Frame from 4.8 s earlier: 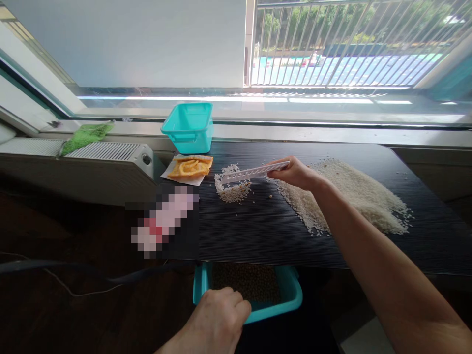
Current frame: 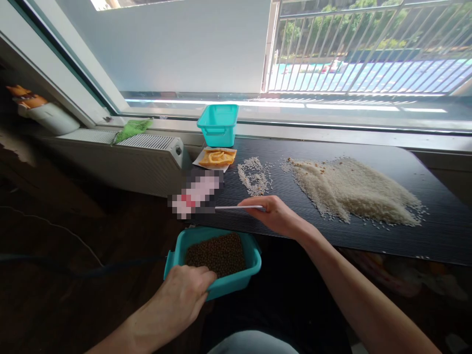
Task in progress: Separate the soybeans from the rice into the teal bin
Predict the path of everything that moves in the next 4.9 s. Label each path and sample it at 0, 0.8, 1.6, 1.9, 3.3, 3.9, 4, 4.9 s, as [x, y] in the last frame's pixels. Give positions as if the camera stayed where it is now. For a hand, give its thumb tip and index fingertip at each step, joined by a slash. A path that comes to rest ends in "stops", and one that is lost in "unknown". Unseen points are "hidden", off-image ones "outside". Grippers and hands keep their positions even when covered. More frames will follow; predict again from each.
white slotted plastic scraper: [240, 207] [289, 187] [279, 183] [279, 183] [279, 183] [271, 175] [271, 176] [274, 172]
teal bin with soybeans: [214, 261] [240, 271] [236, 300] [238, 306] [254, 294] [253, 278] stops
left hand: [203, 287]/[208, 295] [226, 298]/[230, 310] [228, 328]/[230, 337] [229, 338]/[228, 345] [232, 328]/[240, 342] [244, 310]/[241, 316] [249, 312]/[240, 316] [243, 312]/[242, 316]
right hand: [249, 209]/[237, 209] [310, 201]/[294, 194] [332, 339]/[319, 336] [312, 333]/[303, 333] [309, 292]/[297, 291] [261, 192]/[274, 177] [265, 193]/[272, 183] [267, 184]/[270, 180]

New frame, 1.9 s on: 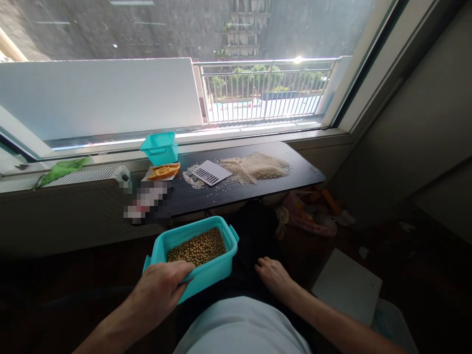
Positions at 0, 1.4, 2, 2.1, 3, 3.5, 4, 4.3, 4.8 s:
white slotted plastic scraper: [211, 173] [211, 173] [207, 171] [208, 172] [207, 167] [211, 153] [211, 168] [210, 171] [197, 166]
teal bin with soybeans: [193, 255] [205, 244] [208, 245] [209, 247] [208, 246] [204, 247] [205, 235] stops
left hand: [188, 275]/[190, 284] [191, 271]/[198, 277] [204, 268]/[201, 271] [209, 269]/[202, 273] [204, 269]/[202, 270] [196, 270]/[196, 272] [192, 255]/[199, 258] stops
right hand: [262, 268]/[258, 274] [232, 220]/[228, 225] [203, 185]/[212, 174] [207, 185]/[212, 178] [205, 177]/[208, 175] [216, 152]/[217, 157] [217, 165]/[216, 170] [218, 167]/[217, 173] [207, 163]/[205, 168]

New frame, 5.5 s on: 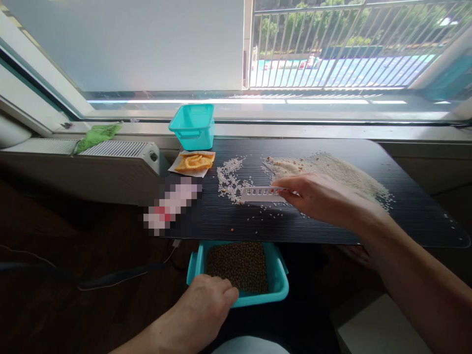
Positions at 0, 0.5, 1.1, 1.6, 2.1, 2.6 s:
white slotted plastic scraper: [264, 195] [254, 191] [241, 187] [243, 195] [259, 234] [295, 192]

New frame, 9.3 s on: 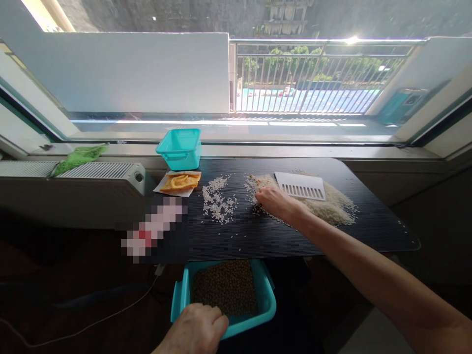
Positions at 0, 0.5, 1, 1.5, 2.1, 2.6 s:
right hand: [265, 198]/[260, 203] [271, 213]/[266, 218] [275, 218]/[274, 225] [274, 220]/[268, 223] [270, 224]/[269, 230] [262, 237]/[257, 242]

